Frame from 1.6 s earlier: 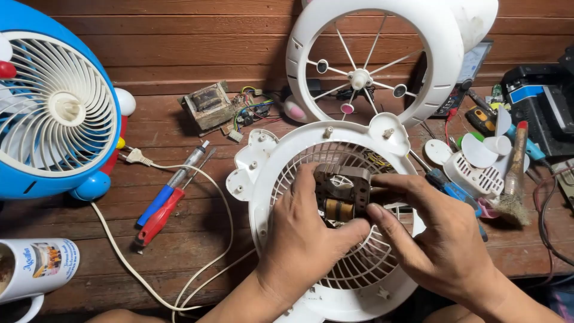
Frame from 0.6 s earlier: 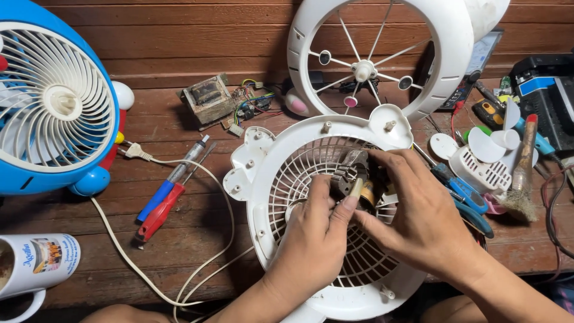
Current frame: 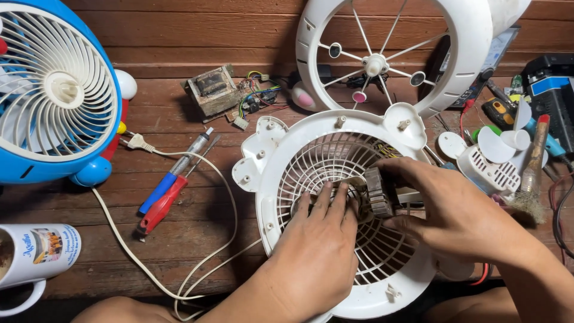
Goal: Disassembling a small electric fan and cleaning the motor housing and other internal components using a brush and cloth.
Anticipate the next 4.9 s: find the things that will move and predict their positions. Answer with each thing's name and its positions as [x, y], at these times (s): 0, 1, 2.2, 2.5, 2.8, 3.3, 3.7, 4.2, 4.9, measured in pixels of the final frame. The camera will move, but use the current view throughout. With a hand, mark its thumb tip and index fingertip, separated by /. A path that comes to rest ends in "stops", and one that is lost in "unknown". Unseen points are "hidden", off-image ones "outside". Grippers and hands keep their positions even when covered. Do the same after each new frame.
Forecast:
white fan housing with grille: [345, 214] [344, 213] [338, 210] [337, 210] [338, 209] [355, 197] [352, 189] [355, 189] [363, 197]
motor stator with copper coil: [380, 193] [354, 193] [353, 194] [352, 201] [350, 205] [348, 203] [347, 202] [350, 199] [353, 201]
left hand: [355, 251]/[351, 203] [349, 267]/[339, 223] [371, 279]/[335, 231] [379, 275]/[334, 237] [359, 281]/[332, 231] [296, 167]/[249, 117] [281, 168]/[251, 143] [275, 175]/[247, 149] [280, 182]/[248, 156]
right hand: [390, 225]/[377, 167] [369, 216]/[351, 167] [371, 218]/[351, 169] [377, 220]/[351, 179] [384, 220]/[348, 184] [366, 220]/[343, 178] [360, 227]/[354, 176] [381, 212]/[360, 175] [384, 208]/[366, 179]

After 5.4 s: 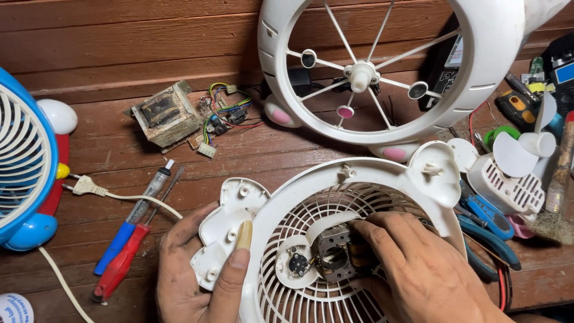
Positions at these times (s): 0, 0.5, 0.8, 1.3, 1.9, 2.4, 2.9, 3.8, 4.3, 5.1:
white fan housing with grille: [353, 267] [353, 270] [357, 271] [357, 273] [352, 269] [347, 265] [336, 271] [354, 319] [333, 297] [333, 297]
motor stator with copper coil: [342, 252] [344, 257] [347, 258] [346, 255] [344, 251] [339, 251] [340, 258] outside [361, 255] [342, 255]
left hand: [245, 251]/[209, 208] [246, 255]/[208, 215] [250, 259]/[211, 220] [249, 261]/[211, 219] [247, 256]/[210, 213] [240, 238]/[212, 196] [236, 228]/[208, 193] [285, 279]/[220, 238] [358, 300]/[360, 263] [338, 296]/[360, 238]
right hand: [369, 276]/[357, 221] [372, 272]/[356, 230] [375, 273]/[360, 236] [375, 273]/[357, 230] [362, 276]/[354, 224] [358, 269]/[341, 227] [365, 263]/[339, 229] [481, 246]/[486, 206] [477, 210]/[476, 197] [437, 243]/[431, 219]

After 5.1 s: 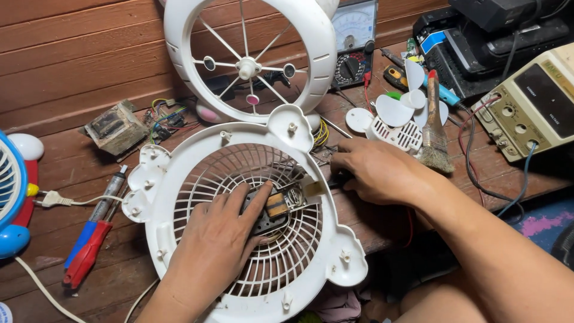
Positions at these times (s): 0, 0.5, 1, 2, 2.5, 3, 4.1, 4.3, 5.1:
white fan housing with grille: [242, 220] [242, 220] [242, 220] [242, 220] [242, 220] [238, 225] [222, 228] [219, 228] [230, 223]
motor stator with copper coil: [269, 208] [268, 214] [272, 212] [259, 210] [252, 216] [252, 216] [252, 216] [252, 216] [254, 212]
motor rotor with shaft: hidden hidden hidden [297, 148] [246, 216] [236, 221] [240, 217] [240, 217] hidden
left hand: [265, 237]/[268, 183] [262, 243]/[263, 188] [263, 243]/[261, 190] [230, 222]/[220, 183] [174, 210]/[169, 177] [161, 199]/[132, 166] [182, 207]/[165, 177] [183, 208]/[166, 179] [222, 255]/[229, 216]
right hand: [351, 188]/[341, 170] [314, 168]/[317, 153] [311, 192]/[311, 154] [300, 167]/[297, 138] [251, 227]/[235, 211] [242, 230]/[230, 219] [252, 209]/[244, 215] [248, 212]/[246, 217] [252, 208]/[247, 214]

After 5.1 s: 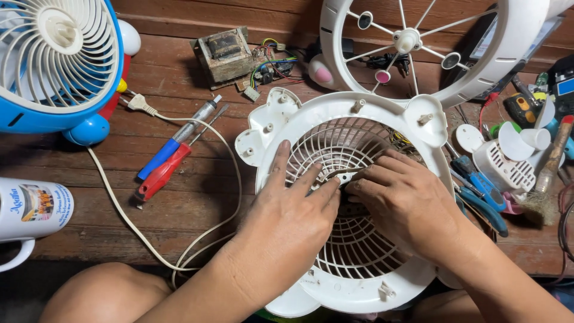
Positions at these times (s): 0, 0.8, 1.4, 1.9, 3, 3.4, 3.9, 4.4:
motor stator with copper coil: [352, 193] [347, 193] [345, 197] [343, 197] [359, 198] [366, 197] [370, 197] [374, 199]
left hand: [323, 226]/[338, 189] [328, 213]/[338, 195] [334, 238]/[327, 201] [335, 240]/[318, 216] [337, 244]/[344, 205] [338, 242]/[345, 205] [344, 243]/[349, 206] [358, 225]/[355, 195]
right hand: [363, 190]/[355, 194] [360, 190]/[367, 201] [366, 196]/[356, 197] [355, 195]/[354, 195] [387, 194]/[394, 188] [460, 193]/[460, 171] [436, 189]/[439, 187] [500, 170]/[516, 161]

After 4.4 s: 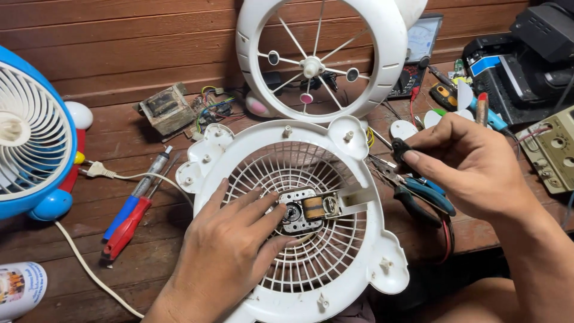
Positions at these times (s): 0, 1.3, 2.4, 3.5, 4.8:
white fan housing with grille: [289, 218] [289, 218] [282, 216] [277, 212] [284, 210]
motor stator with copper coil: [303, 211] [315, 225] [292, 210] [290, 211] [323, 213]
black motor bearing bracket: [402, 153] [287, 223] [290, 210] [282, 212] [322, 214]
left hand: [294, 238]/[284, 212] [269, 197]/[284, 193] [219, 168]/[198, 150] [222, 172]/[197, 154] [237, 177]/[227, 151]
right hand: [412, 160]/[422, 149] [298, 239]/[290, 206] [299, 231]/[283, 188] [290, 231]/[280, 203] [331, 240]/[320, 191]

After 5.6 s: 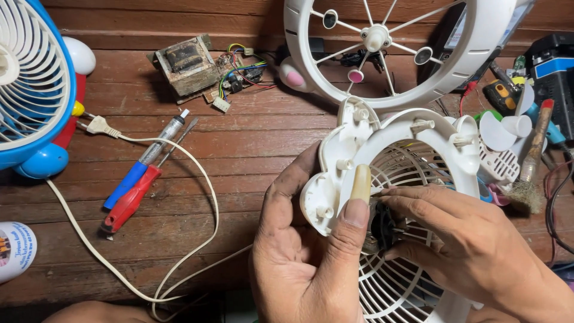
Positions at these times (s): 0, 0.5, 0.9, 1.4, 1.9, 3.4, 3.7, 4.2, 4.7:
white fan housing with grille: [404, 233] [405, 236] [405, 235] [380, 222] [370, 219] [350, 219] [346, 219] [347, 216] [346, 214]
motor stator with copper coil: [384, 224] [381, 227] [378, 227] [371, 212] [363, 212] [358, 209] stops
black motor bearing bracket: [383, 225] [381, 228] [381, 229] [368, 212] [361, 212] [348, 209] stops
left hand: [363, 200]/[321, 148] [360, 201]/[317, 152] [355, 202]/[315, 153] [284, 152]/[266, 126] [274, 146]/[261, 121] [256, 151]/[244, 124] [248, 149]/[237, 122] [307, 165]/[250, 103] [337, 228]/[350, 189]
right hand: [387, 251]/[383, 199] [388, 248]/[383, 203] [382, 246]/[382, 202] [416, 219]/[396, 192] [367, 236]/[364, 188] [403, 206]/[415, 167] [414, 206]/[429, 173] [424, 189]/[462, 121] [417, 184]/[454, 118]

